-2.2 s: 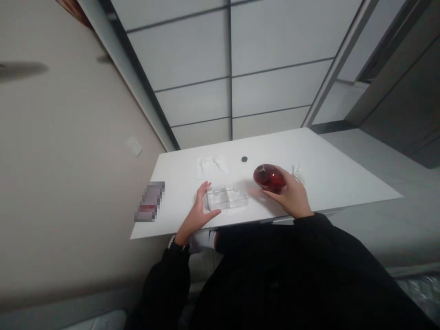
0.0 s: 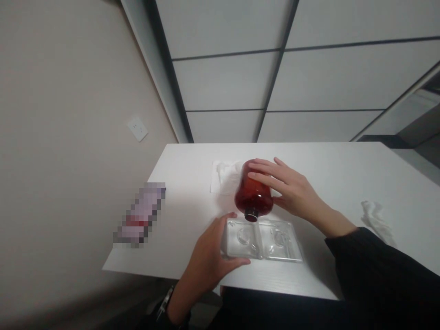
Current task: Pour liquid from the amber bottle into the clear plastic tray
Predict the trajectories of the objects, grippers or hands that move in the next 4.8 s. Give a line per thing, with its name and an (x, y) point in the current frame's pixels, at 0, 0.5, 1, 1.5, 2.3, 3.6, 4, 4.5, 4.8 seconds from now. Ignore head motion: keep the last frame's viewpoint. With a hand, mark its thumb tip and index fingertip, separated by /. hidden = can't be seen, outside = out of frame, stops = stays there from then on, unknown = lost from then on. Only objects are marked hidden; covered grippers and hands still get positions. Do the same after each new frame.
amber bottle: (255, 190) (253, 193) (254, 192) (255, 193) (257, 192) (259, 188) (259, 190) (295, 203) (322, 210)
left hand: (243, 259)/(236, 218) (245, 257)/(238, 217) (245, 258)/(236, 217) (245, 257)/(238, 219) (244, 256)/(238, 219) (244, 256)/(237, 217) (244, 256)/(236, 215) (240, 253)/(230, 209) (241, 252)/(230, 207)
right hand: (260, 189)/(246, 174) (265, 190)/(242, 186) (266, 191)/(242, 191) (267, 191)/(242, 194) (269, 192)/(238, 199) (271, 188)/(243, 194) (269, 191)/(246, 186) (300, 210)/(307, 181) (326, 219)/(338, 193)

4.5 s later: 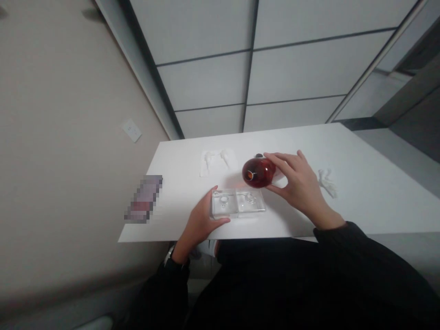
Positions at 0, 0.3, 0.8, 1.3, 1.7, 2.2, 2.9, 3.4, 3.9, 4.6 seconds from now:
amber bottle: (259, 172) (278, 175) (281, 175) (280, 175) (281, 175) (281, 174) (281, 173) (283, 173) (283, 174) (278, 171)
right hand: (264, 178)/(263, 154) (282, 181)/(285, 160) (290, 180)/(281, 163) (289, 180)/(276, 165) (289, 179)/(274, 167) (292, 180)/(271, 168) (294, 181)/(270, 169) (296, 181)/(270, 168) (297, 181)/(273, 170) (294, 182)/(267, 171)

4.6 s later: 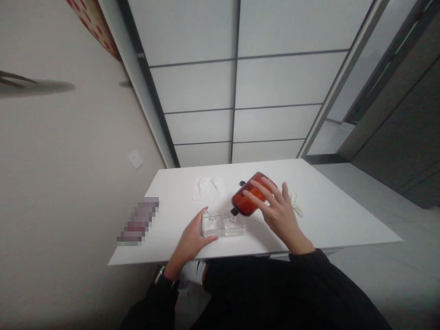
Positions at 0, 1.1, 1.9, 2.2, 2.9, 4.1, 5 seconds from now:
amber bottle: (252, 194) (252, 196) (252, 197) (255, 192) (244, 191) (217, 189) (215, 191)
left hand: (214, 238)/(207, 209) (214, 239)/(207, 210) (214, 239)/(207, 210) (214, 239)/(208, 210) (200, 208)/(195, 191) (217, 207)/(216, 175) (212, 212)/(211, 172)
right hand: (265, 203)/(243, 193) (264, 203)/(245, 194) (260, 201)/(255, 186) (254, 202)/(263, 183) (246, 198)/(247, 181) (223, 202)/(225, 182) (218, 206)/(221, 184)

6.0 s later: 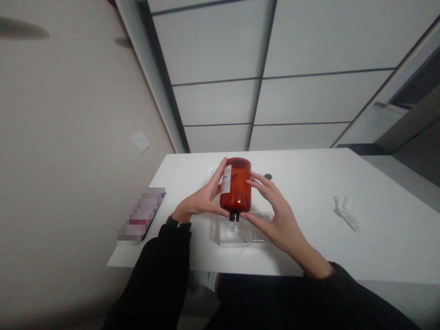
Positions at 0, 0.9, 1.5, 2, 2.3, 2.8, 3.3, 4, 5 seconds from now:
left hand: (233, 220)/(227, 156) (227, 209)/(228, 155) (228, 209)/(227, 153) (227, 211)/(226, 152) (227, 212)/(225, 153) (227, 211)/(224, 152) (228, 212)/(223, 151) stops
right hand: (240, 211)/(244, 180) (239, 213)/(244, 182) (240, 215)/(244, 184) (240, 216)/(244, 186) (240, 216)/(245, 187) (242, 215)/(244, 187) (242, 216)/(244, 189) (242, 217)/(243, 192) (243, 218)/(244, 194)

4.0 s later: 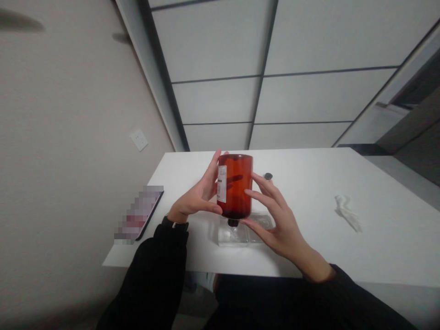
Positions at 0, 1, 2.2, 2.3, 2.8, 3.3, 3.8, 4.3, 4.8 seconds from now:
amber bottle: (234, 187) (236, 189) (243, 185) (244, 186) (261, 186) (288, 189) stops
left hand: (227, 215)/(222, 149) (228, 215)/(221, 148) (229, 184)/(237, 160) (229, 179)/(239, 161) (236, 183)/(243, 166) (236, 183)/(239, 171) (237, 185)/(240, 172) stops
right hand: (241, 218)/(242, 192) (242, 219)/(243, 194) (244, 207)/(260, 169) (246, 206)/(261, 169) (264, 206)/(283, 162) (280, 218)/(316, 159) (274, 217)/(314, 159) (273, 218)/(307, 160) (272, 220)/(309, 159)

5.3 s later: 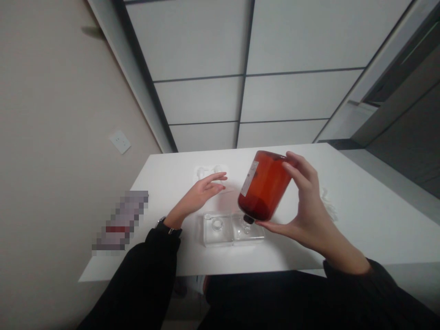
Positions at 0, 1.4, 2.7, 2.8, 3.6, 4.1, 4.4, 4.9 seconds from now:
amber bottle: (265, 186) (263, 189) (261, 191) (262, 190) (277, 192) (287, 201) (285, 200) (274, 206)
left hand: (223, 185)/(227, 175) (224, 186)/(228, 175) (226, 186)/(230, 176) (225, 186)/(229, 176) (238, 239)/(233, 188) (250, 254)/(248, 235) (243, 249)/(240, 231) (244, 246)/(237, 207)
right hand: (254, 217)/(282, 162) (258, 215)/(271, 187) (262, 215)/(266, 201) (259, 215)/(271, 193) (287, 179)/(271, 182) (303, 185)/(280, 190) (301, 185)/(277, 189) (288, 191)/(267, 193)

